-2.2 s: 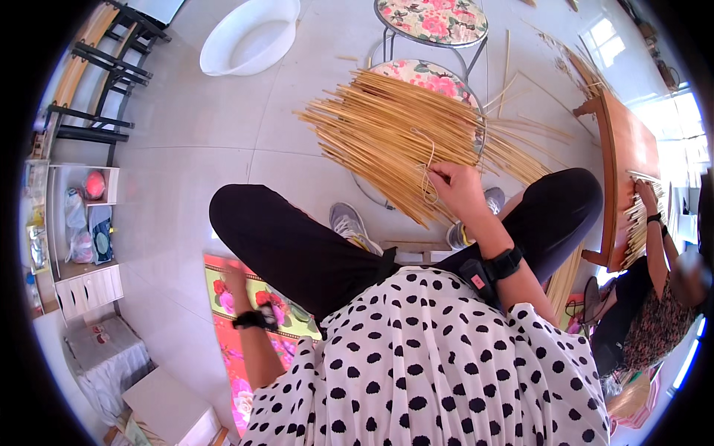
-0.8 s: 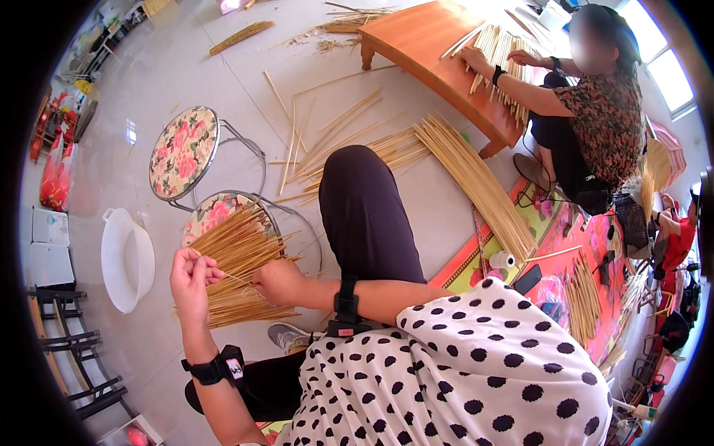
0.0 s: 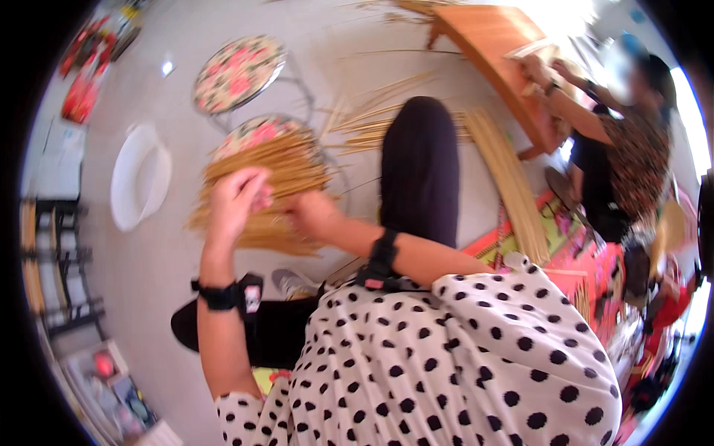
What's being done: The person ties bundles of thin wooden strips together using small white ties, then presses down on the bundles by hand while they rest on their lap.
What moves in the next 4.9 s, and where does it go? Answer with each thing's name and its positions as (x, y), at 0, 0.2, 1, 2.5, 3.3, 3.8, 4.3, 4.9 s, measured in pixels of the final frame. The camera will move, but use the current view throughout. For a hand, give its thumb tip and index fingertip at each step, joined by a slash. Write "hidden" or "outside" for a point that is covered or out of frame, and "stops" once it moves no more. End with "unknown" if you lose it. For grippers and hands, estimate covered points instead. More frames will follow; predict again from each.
bundle of thin wooden strips: (270, 190) (265, 198) (269, 198) (261, 201) (265, 200) (263, 200) stops
white tying string: (274, 207) (280, 190) (231, 169) (237, 200) (239, 199) (239, 200) (238, 200) (239, 206)
left hand: (261, 173)/(269, 175) (274, 155)/(280, 161) (118, 88)/(131, 81) (281, 213)/(275, 215) (294, 236)/(289, 232) stops
right hand: (293, 217)/(288, 216) (295, 215)/(293, 209) (302, 212)/(298, 209) (321, 204)/(321, 202) (346, 203)/(348, 200) (323, 209)/(318, 207) (328, 207)/(324, 206) (329, 204)/(325, 202)

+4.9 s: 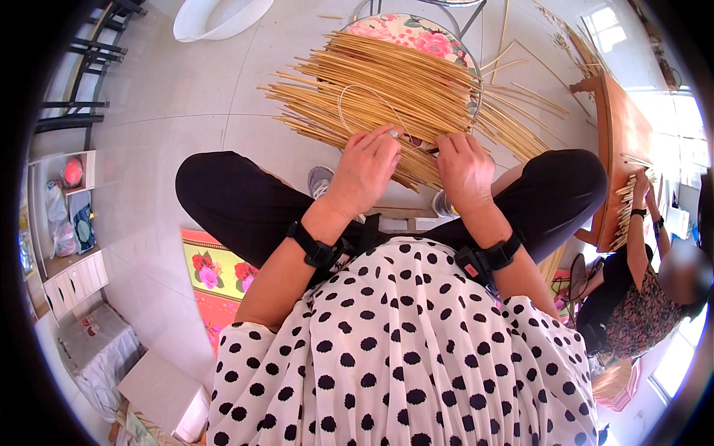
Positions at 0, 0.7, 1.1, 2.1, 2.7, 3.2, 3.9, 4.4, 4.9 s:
white tying string: (357, 86) (359, 87) (360, 84) (380, 99) stops
right hand: (444, 152)/(444, 149) (433, 149)/(440, 148) (423, 140)/(432, 139) (422, 143)/(423, 140) (419, 141)/(419, 139) stops

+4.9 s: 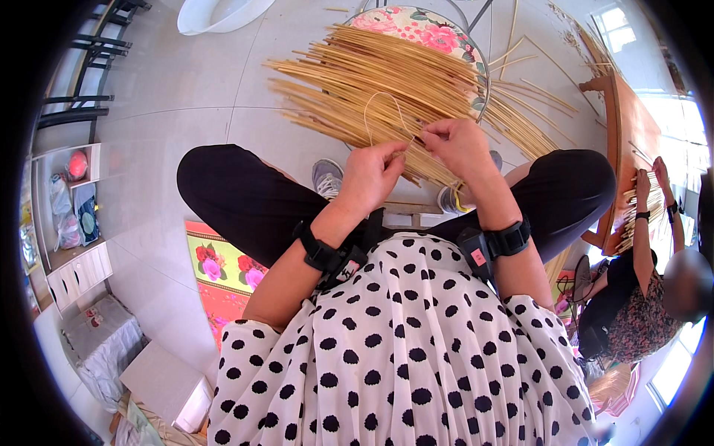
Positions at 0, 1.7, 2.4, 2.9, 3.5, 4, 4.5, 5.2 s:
white tying string: (383, 93) (383, 92) (372, 104) (371, 102) (371, 102) (372, 101) (372, 101) (374, 94)
left hand: (400, 157)/(402, 147) (398, 156)/(401, 147) (408, 145)/(408, 137) (404, 149)/(405, 142) (400, 150)/(401, 145) (400, 149)/(401, 144) (400, 149)/(401, 144) (405, 142)/(406, 136)

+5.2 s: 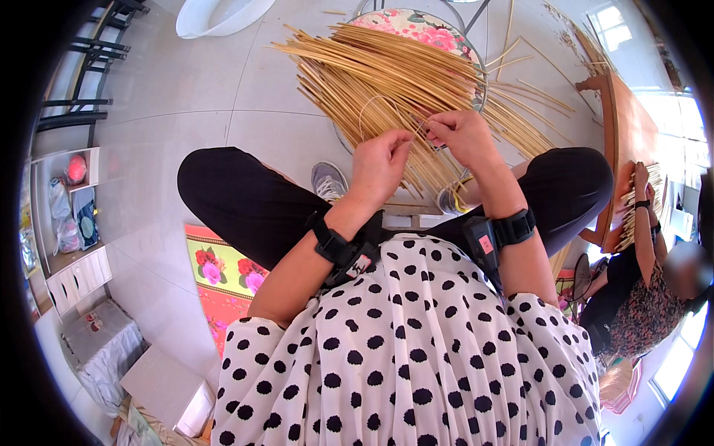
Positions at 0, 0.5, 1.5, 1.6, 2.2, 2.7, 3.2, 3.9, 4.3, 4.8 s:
bundle of thin wooden strips: (387, 94) (388, 89) (392, 81) (392, 81) (392, 80) (393, 102) (380, 94) (379, 89) (381, 90) (385, 76)
white tying string: (376, 96) (379, 93) (381, 82) (380, 80) (391, 155) (420, 75) (387, 36) (384, 84) (387, 81) (396, 61)
left hand: (406, 143)/(407, 137) (411, 138)/(411, 136) (410, 121)/(405, 125) (410, 119)/(403, 122) (421, 106)/(412, 105) outside unknown
right hand: (427, 125)/(423, 125) (425, 126)/(421, 123) (421, 127)/(419, 123) (420, 126)/(419, 121) (416, 127)/(415, 122) (412, 130)/(409, 123) (416, 125)/(414, 122) (428, 135)/(426, 120) (422, 102)/(431, 71) (433, 76)/(444, 50)

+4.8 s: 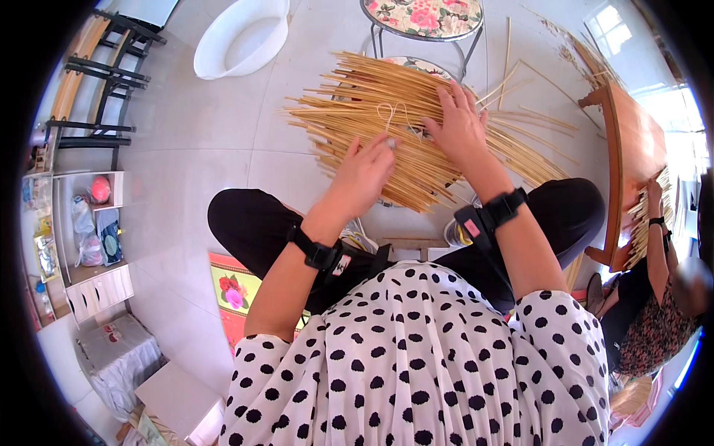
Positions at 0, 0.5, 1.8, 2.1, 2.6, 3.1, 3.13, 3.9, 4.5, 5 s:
bundle of thin wooden strips: (384, 125) (385, 125) (389, 131) (382, 133) (382, 133) (383, 138) stops
white tying string: (392, 110) (389, 118) (354, 136) (381, 206) (400, 172) (401, 178) (401, 178) hidden hidden hidden
left hand: (389, 167)/(387, 163) (385, 183)/(386, 179) (305, 111)/(306, 115) (362, 197)/(359, 200) (383, 204)/(382, 199) (381, 201)/(383, 193) (380, 200)/(382, 193) (387, 202)/(386, 197) stops
right hand: (429, 119)/(438, 92) (440, 164)/(442, 160) (432, 168)/(434, 159) (433, 163)/(436, 153) (423, 147)/(426, 123) (431, 175)/(434, 171) (431, 174)/(435, 171) (451, 194)/(454, 193) (446, 191)/(451, 192) (448, 196)/(447, 196)

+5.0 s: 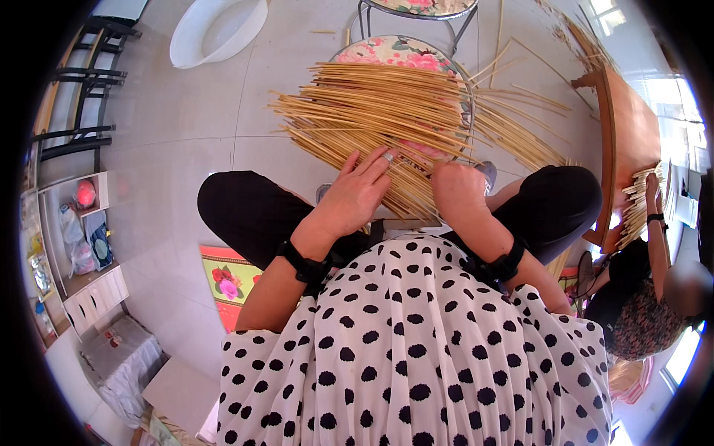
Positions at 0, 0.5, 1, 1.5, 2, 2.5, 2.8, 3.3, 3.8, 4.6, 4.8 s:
left hand: (382, 191)/(379, 187) (381, 191)/(380, 186) (381, 191)/(378, 186) (376, 168)/(375, 164) (390, 165)/(390, 163) (392, 176)/(388, 174) (392, 180)/(391, 172) stops
right hand: (443, 179)/(442, 179) (430, 172)/(432, 166) (411, 160)/(414, 156) (412, 159)/(414, 154) stops

